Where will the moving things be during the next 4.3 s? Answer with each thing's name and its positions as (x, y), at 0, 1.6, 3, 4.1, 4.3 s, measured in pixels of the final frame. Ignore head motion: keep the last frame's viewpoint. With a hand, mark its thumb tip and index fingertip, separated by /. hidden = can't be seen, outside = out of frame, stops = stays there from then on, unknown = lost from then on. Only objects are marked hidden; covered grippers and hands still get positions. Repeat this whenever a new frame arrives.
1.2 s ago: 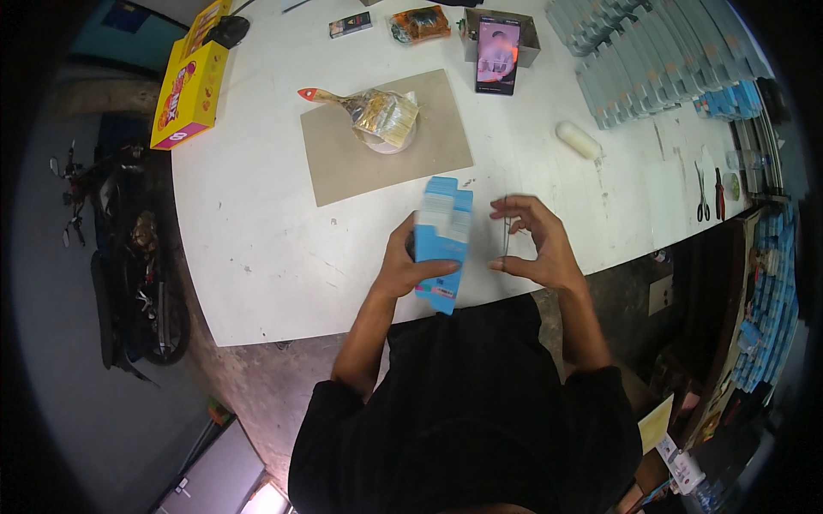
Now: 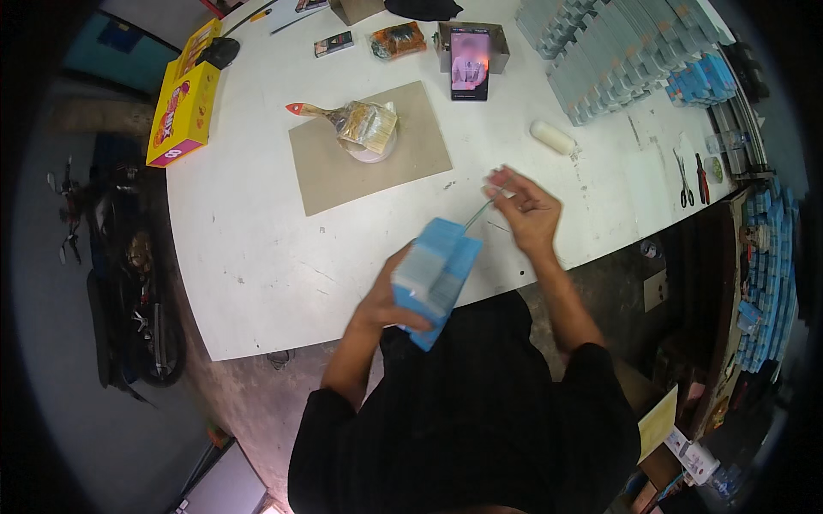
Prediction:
bundle of folded blue cartons: (435, 279) (277, 169) (485, 216) (419, 235) (419, 235)
left hand: (413, 327)/(424, 241) (241, 164)/(258, 141) (492, 253)/(471, 186) (417, 272)/(350, 221) (433, 280)/(363, 231)
right hand: (492, 192)/(503, 163) (432, 345)/(427, 335) (499, 235)/(485, 157) (460, 234)/(472, 183) (455, 228)/(463, 181)

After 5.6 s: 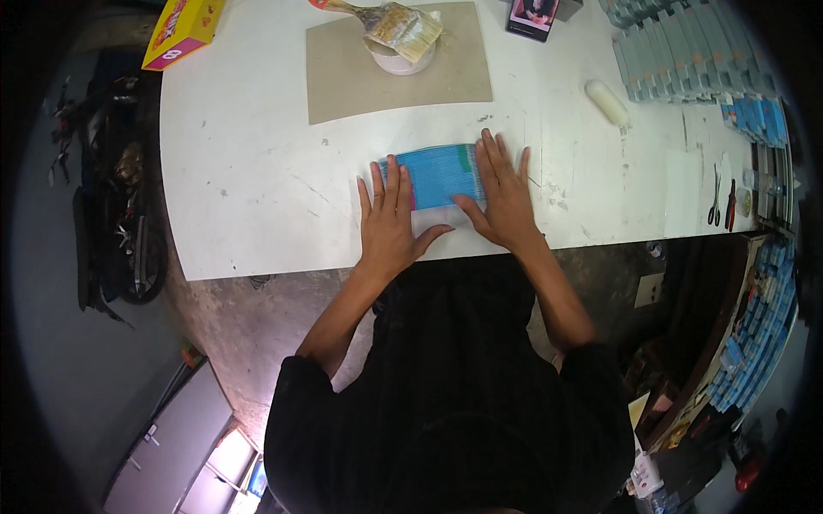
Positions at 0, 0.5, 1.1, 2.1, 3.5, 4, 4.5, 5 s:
bundle of folded blue cartons: (435, 177) (435, 176) (437, 180) (233, 222) (203, 241) stops
stack of flat blue-and-white carton blanks: hidden hidden hidden hidden (540, 143) (475, 179) (474, 186) (479, 201)
left hand: (445, 225)/(396, 162) (399, 216)/(352, 147) (403, 185)/(385, 144) (244, 219)/(212, 218) (500, 144)/(504, 121) (465, 192)/(456, 170) (448, 196)/(448, 181) (445, 210)/(440, 179)
right hand: (454, 198)/(482, 140) (509, 180)/(514, 132) (511, 180)/(501, 137) (637, 141)/(655, 123) (593, 172)/(592, 175) (506, 192)/(517, 176) (503, 200)/(509, 183) (507, 229)/(508, 208)

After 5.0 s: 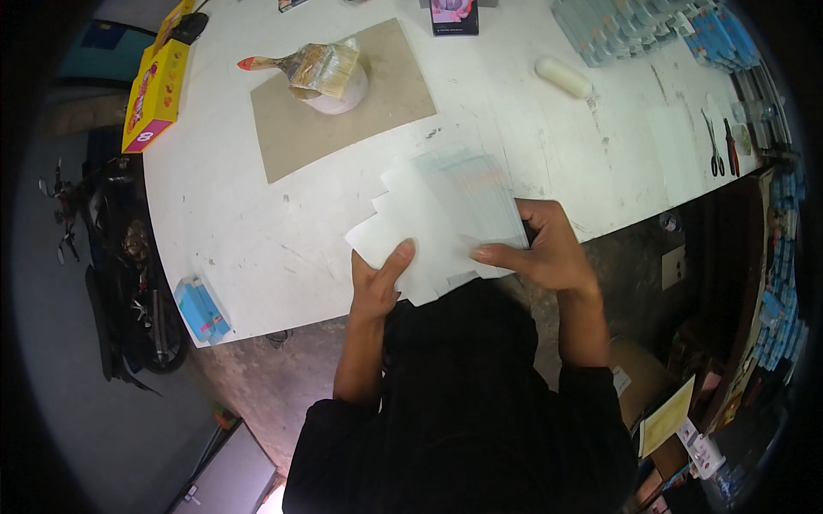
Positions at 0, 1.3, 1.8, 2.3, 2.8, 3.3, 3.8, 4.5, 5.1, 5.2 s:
stack of flat blue-and-white carton blanks: (440, 225) (457, 204) (473, 218) (443, 215) (445, 227) (453, 222) (456, 228) (460, 235) (464, 242) (465, 242)
left hand: (407, 243)/(399, 210) (431, 234)/(414, 209) (444, 244)/(434, 217) (423, 233)/(418, 213) (420, 234)/(424, 222) (431, 231)/(432, 218) (435, 234)/(438, 223) (438, 240)/(443, 230) (436, 246)/(443, 234) (434, 246)/(441, 234)
right hand: (473, 248)/(474, 224) (521, 183)/(510, 166) (519, 174)/(523, 159) (478, 210)/(479, 180) (468, 222)/(470, 203) (478, 213)/(479, 186) (477, 205)/(475, 183) (480, 210)/(478, 195) (494, 216)/(495, 198) (495, 218)/(495, 200)

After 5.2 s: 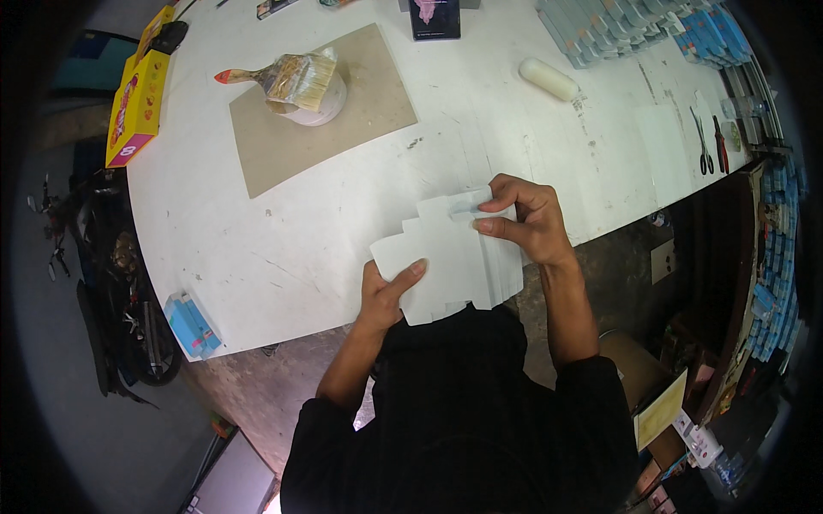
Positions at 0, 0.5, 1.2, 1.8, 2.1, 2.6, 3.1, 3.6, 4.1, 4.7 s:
stack of flat blue-and-white carton blanks: (449, 254) (445, 254) (432, 233) (443, 238) (431, 228) (431, 227) (431, 225) (430, 229) (429, 230) (425, 222)
left hand: (418, 259)/(425, 246) (411, 264)/(417, 247) (411, 254)/(406, 232) (435, 254)/(406, 224) (427, 244)/(397, 223) (429, 235)/(410, 215) (428, 236)/(414, 215) (428, 237)/(413, 218) (428, 236)/(412, 217) (421, 230)/(406, 217)
right hand: (479, 229)/(479, 211) (485, 228)/(490, 203) (473, 247)/(470, 199) (460, 241)/(462, 206) (453, 233)/(448, 203) (491, 218)/(458, 190) (486, 211)/(453, 186) (480, 210)/(452, 192) (476, 203)/(449, 186) (472, 189)/(447, 188)

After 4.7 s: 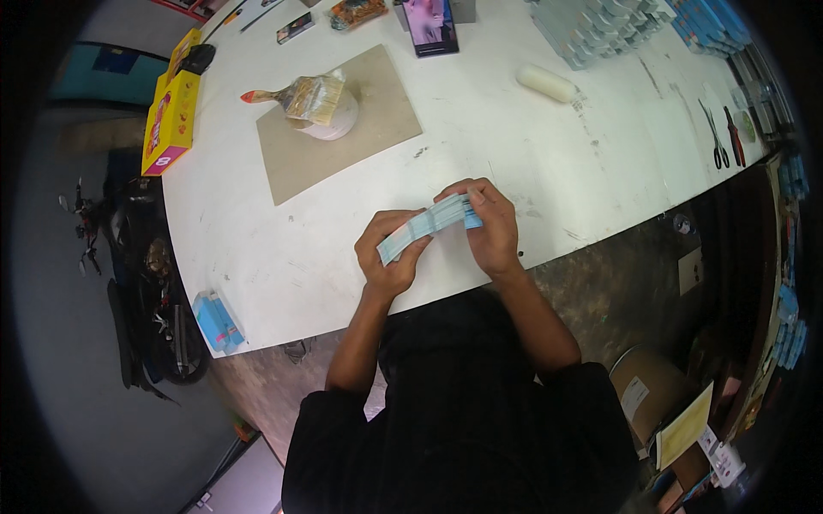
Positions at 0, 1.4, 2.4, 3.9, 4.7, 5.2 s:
stack of flat blue-and-white carton blanks: (430, 225) (427, 233) (427, 244) (443, 191) (441, 179) (442, 181)
left hand: (427, 233)/(411, 220) (383, 244)/(377, 202) (412, 254)/(365, 212) (426, 202)/(412, 194) (436, 212)/(406, 175) (440, 214)/(412, 181)
right hand: (472, 192)/(449, 192) (428, 263)/(434, 230) (462, 238)/(444, 206) (414, 230)/(411, 204) (401, 213)/(419, 199) (399, 217)/(405, 183)

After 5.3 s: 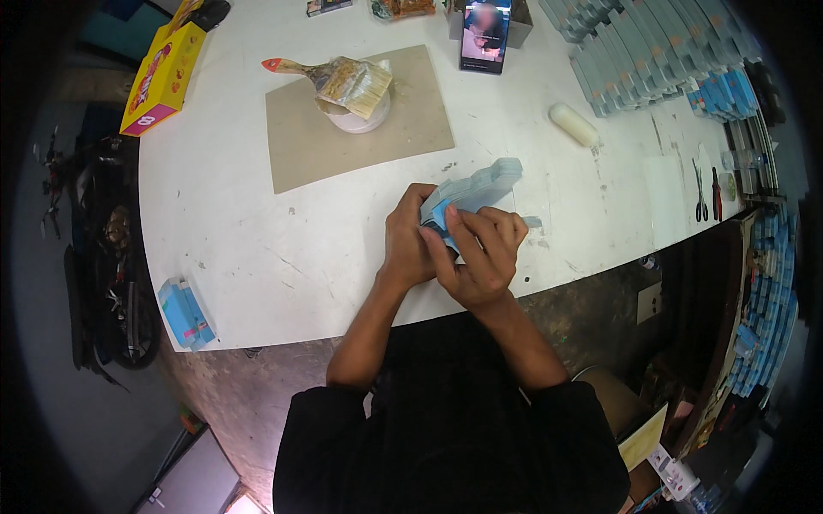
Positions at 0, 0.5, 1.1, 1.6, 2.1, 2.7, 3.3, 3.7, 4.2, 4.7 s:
stack of flat blue-and-white carton blanks: (476, 200) (472, 199) (472, 205) (473, 200) (475, 203) (483, 215) (472, 221) (467, 236) (458, 242) (446, 244)
left hand: (460, 232)/(437, 194) (463, 231)/(435, 182) (466, 239)/(440, 194) (468, 237)/(438, 188) (468, 242)/(444, 189) (468, 243)/(457, 203) (460, 237)/(462, 208) (444, 254)/(398, 193) (432, 249)/(420, 220) (424, 251)/(402, 225)
right hand: (429, 234)/(449, 204) (430, 224)/(457, 210) (431, 228)/(449, 190) (430, 225)/(450, 187) (435, 228)/(454, 207) (441, 229)/(464, 192) (483, 247)/(479, 183) (504, 236)/(494, 205) (494, 242)/(498, 199) (470, 262)/(472, 239)

